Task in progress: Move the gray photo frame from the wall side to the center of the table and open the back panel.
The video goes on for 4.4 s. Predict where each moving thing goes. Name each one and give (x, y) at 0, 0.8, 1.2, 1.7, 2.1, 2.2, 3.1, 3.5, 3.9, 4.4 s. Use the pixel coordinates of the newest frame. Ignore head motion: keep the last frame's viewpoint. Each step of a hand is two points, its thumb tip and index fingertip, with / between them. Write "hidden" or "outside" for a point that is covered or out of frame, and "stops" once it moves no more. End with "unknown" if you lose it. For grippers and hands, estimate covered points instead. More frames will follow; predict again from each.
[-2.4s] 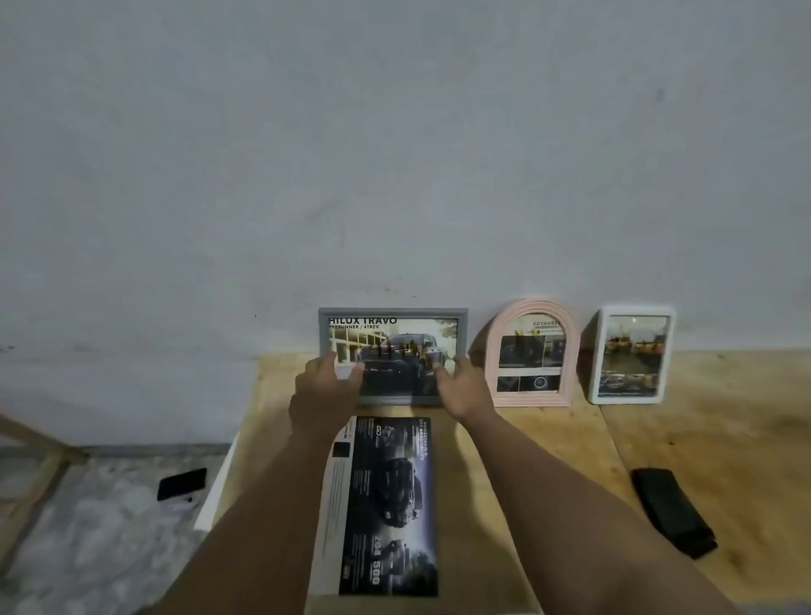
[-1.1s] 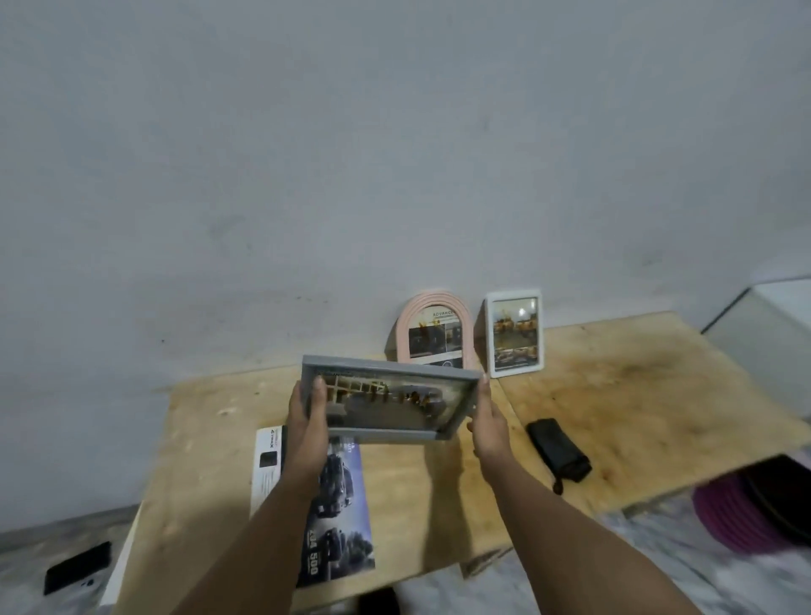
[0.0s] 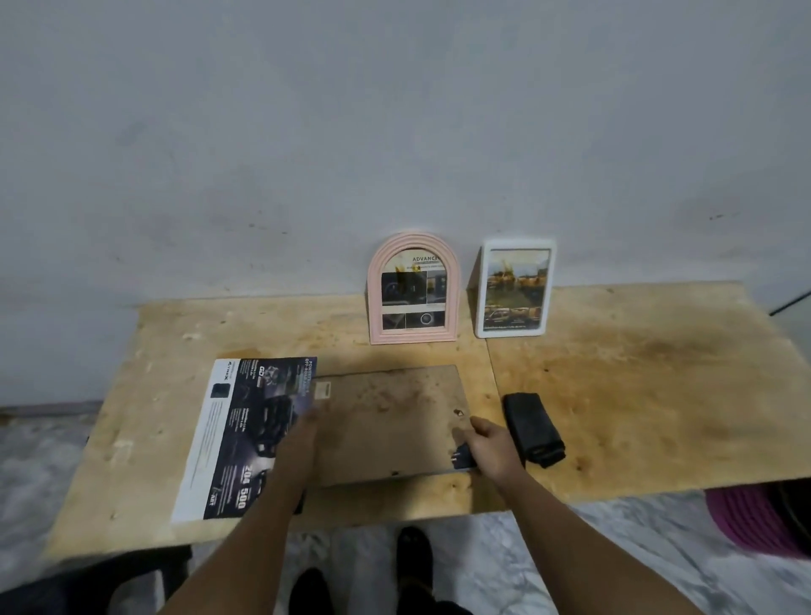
brown backing board: (387, 424) (387, 425) (392, 424) (480, 412) (559, 393) (556, 395) (533, 388) stops
car seat print sheet: hidden hidden hidden (413, 417) (413, 417) (413, 417) (396, 396) (390, 387) (286, 383) (46, 424)
left hand: (309, 413)/(312, 424) (353, 429)/(330, 417) (358, 437)/(331, 414) (374, 446)/(335, 414) (367, 451)/(332, 414) (367, 451)/(333, 421) (369, 441)/(323, 419) (353, 429)/(330, 425) (239, 428)/(246, 423) (80, 518)/(75, 517)
right hand: (459, 430)/(463, 423) (458, 436)/(466, 440) (464, 434)/(470, 436) (556, 408)/(550, 411) (635, 403)/(641, 408) (627, 406)/(659, 408) (426, 439)/(456, 387) (433, 421)/(434, 374) (380, 361)/(379, 320) (199, 354)/(187, 350)

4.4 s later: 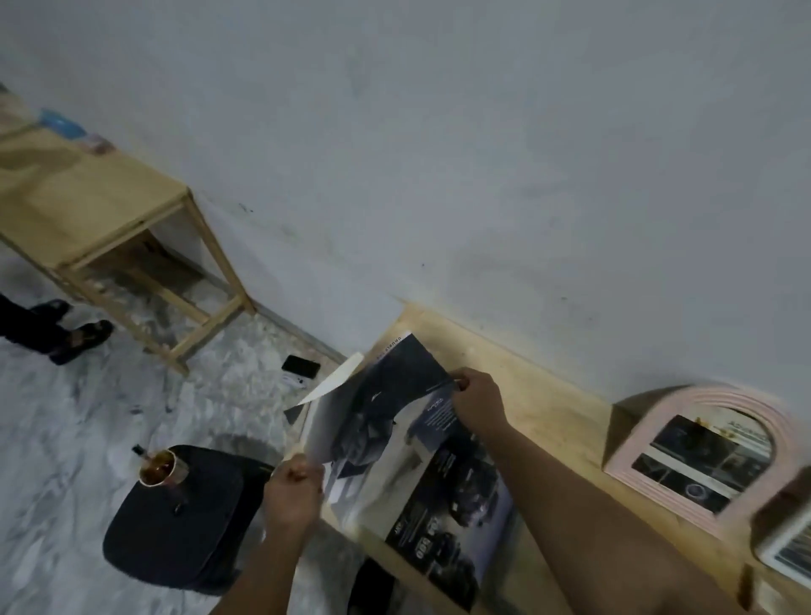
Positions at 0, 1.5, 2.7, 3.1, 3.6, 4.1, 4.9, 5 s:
gray photo frame: (539, 577) (539, 577) (539, 577) (539, 577) (587, 590) (579, 584) (585, 589) (587, 590)
brown backing board: (776, 601) (776, 601) (776, 601) (776, 601) (776, 601) outside outside outside
car seat print sheet: (378, 425) (363, 412) (357, 421) stops
car advertisement sheet with white strip: (450, 514) (436, 464) (673, 613) outside outside outside outside outside
left hand: (317, 477)/(317, 475) (366, 465)/(350, 433) (534, 539)/(531, 529) (533, 564)/(521, 534) (538, 594)/(531, 540) (535, 593)/(528, 542) (537, 604)/(533, 562) (538, 603)/(536, 565)
right hand: (457, 393)/(445, 380) (456, 466)/(505, 424) outside outside outside outside outside outside

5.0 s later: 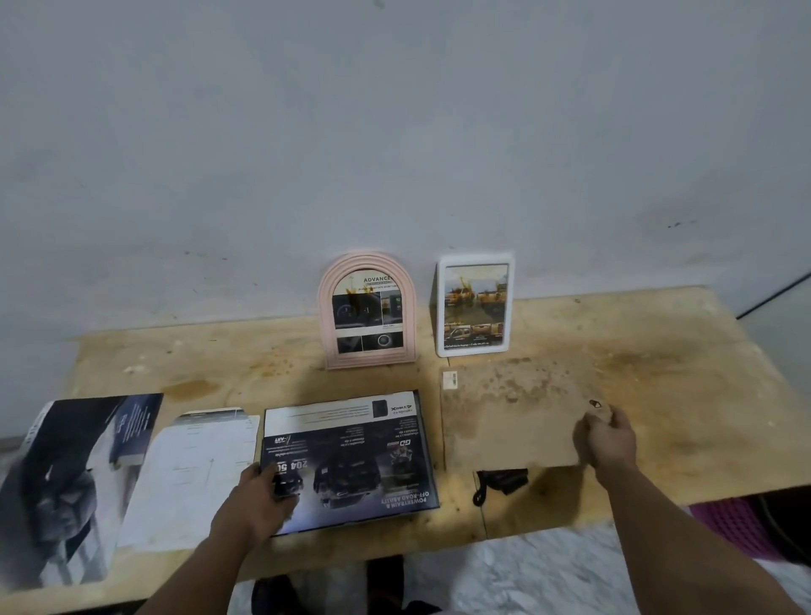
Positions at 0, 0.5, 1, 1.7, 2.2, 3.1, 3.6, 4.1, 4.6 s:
brown backing board: (521, 413) (440, 424) (354, 459) (344, 460) stops
car advertisement sheet with white strip: (347, 462) (328, 465) hidden hidden hidden hidden hidden hidden hidden
left hand: (292, 505)/(288, 477) (297, 516)/(280, 483) (276, 510)/(269, 510) (284, 484)/(266, 461) (302, 463)/(297, 419) (331, 464)/(309, 416) (330, 463)/(320, 413) (329, 463)/(325, 414) (287, 515)/(273, 469)
right hand: (591, 419)/(600, 409) (514, 415)/(511, 402) (420, 461)/(426, 452) (390, 449)/(408, 411) (367, 449)/(382, 403) (354, 463)/(365, 402) (361, 472)/(359, 414) (347, 459)/(344, 414) (378, 498)/(390, 443)

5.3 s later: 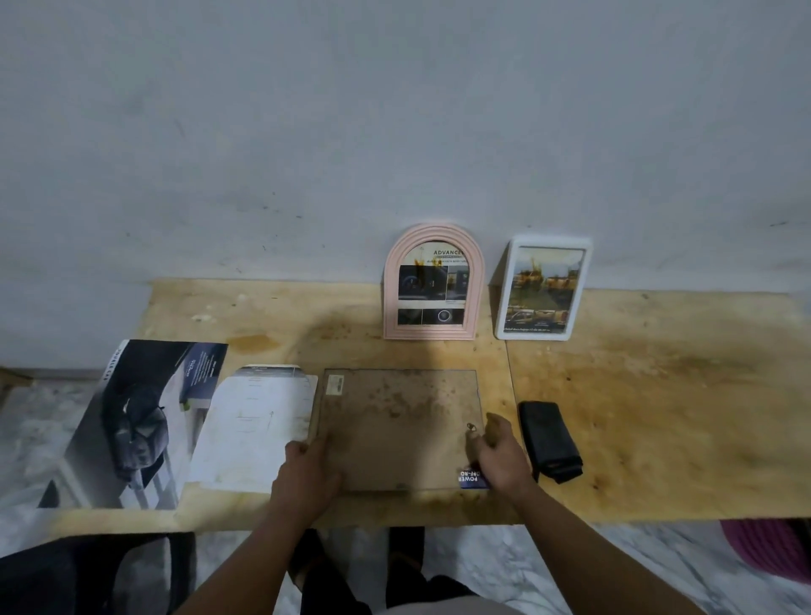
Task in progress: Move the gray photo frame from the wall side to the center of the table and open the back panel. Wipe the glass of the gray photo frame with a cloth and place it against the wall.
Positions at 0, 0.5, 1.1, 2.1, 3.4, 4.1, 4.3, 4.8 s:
gray photo frame: (400, 429) (408, 387) (419, 411) (411, 415) stops
car advertisement sheet with white strip: hidden hidden (419, 409) (409, 414) (402, 416) stops
folded black cloth: (550, 440) (550, 440) (550, 440) (479, 413) (357, 442) (367, 424) (363, 379) (392, 370)
left hand: (341, 468)/(323, 431) (300, 411)/(322, 400) (335, 405)/(353, 410) (361, 461)/(339, 427) (361, 472)/(328, 420) stops
right hand: (472, 432)/(488, 415) (515, 387)/(494, 391) (529, 387)/(527, 398) (486, 420)/(472, 409) (356, 452)/(355, 446) (368, 431)/(364, 423) (358, 391)/(361, 379) (388, 382)/(389, 374)

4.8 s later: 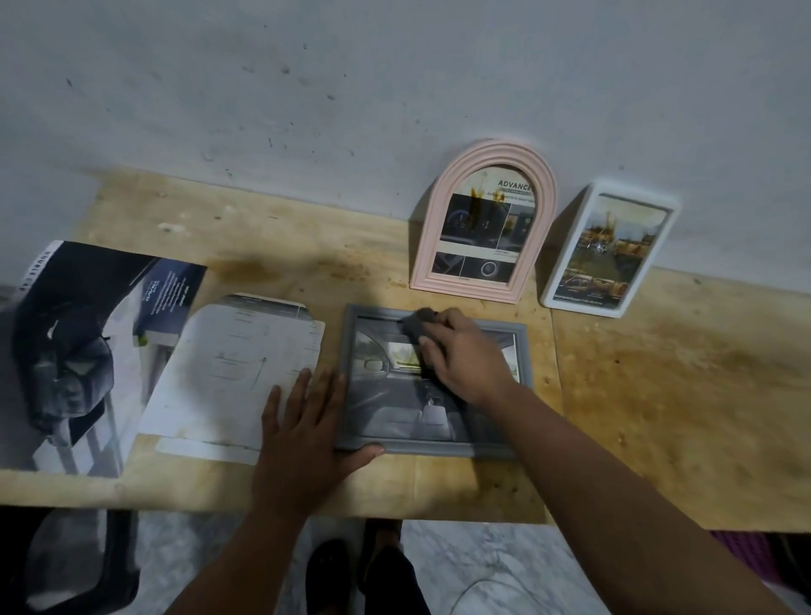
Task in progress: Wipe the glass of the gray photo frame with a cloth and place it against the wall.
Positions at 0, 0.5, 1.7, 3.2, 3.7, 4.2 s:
folded black cloth: (419, 327) (429, 328) (457, 342) (483, 378) (507, 359) (455, 380)
right hand: (422, 340)/(419, 331) (437, 337)/(429, 325) (462, 360)/(457, 341) (488, 394)/(482, 379) (507, 363)/(505, 354) (466, 375)/(454, 358)

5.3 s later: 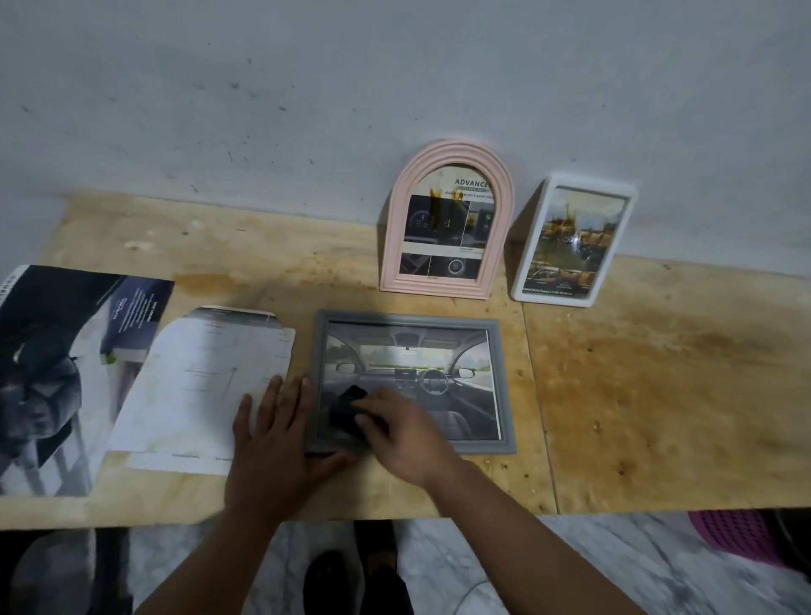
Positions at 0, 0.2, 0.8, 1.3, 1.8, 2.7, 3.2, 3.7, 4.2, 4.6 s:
folded black cloth: (351, 412) (446, 351) (368, 383) (391, 364) (426, 340) (407, 350) (424, 409) (369, 410) (527, 391) (588, 411)
right hand: (361, 416)/(350, 406) (456, 365)/(451, 345) (392, 398)/(378, 375) (399, 399)/(390, 374) (433, 358)/(431, 342) (416, 379)/(405, 360) (452, 418)/(431, 409) (381, 444)/(365, 421) (547, 384)/(538, 391) (612, 404)/(595, 398)

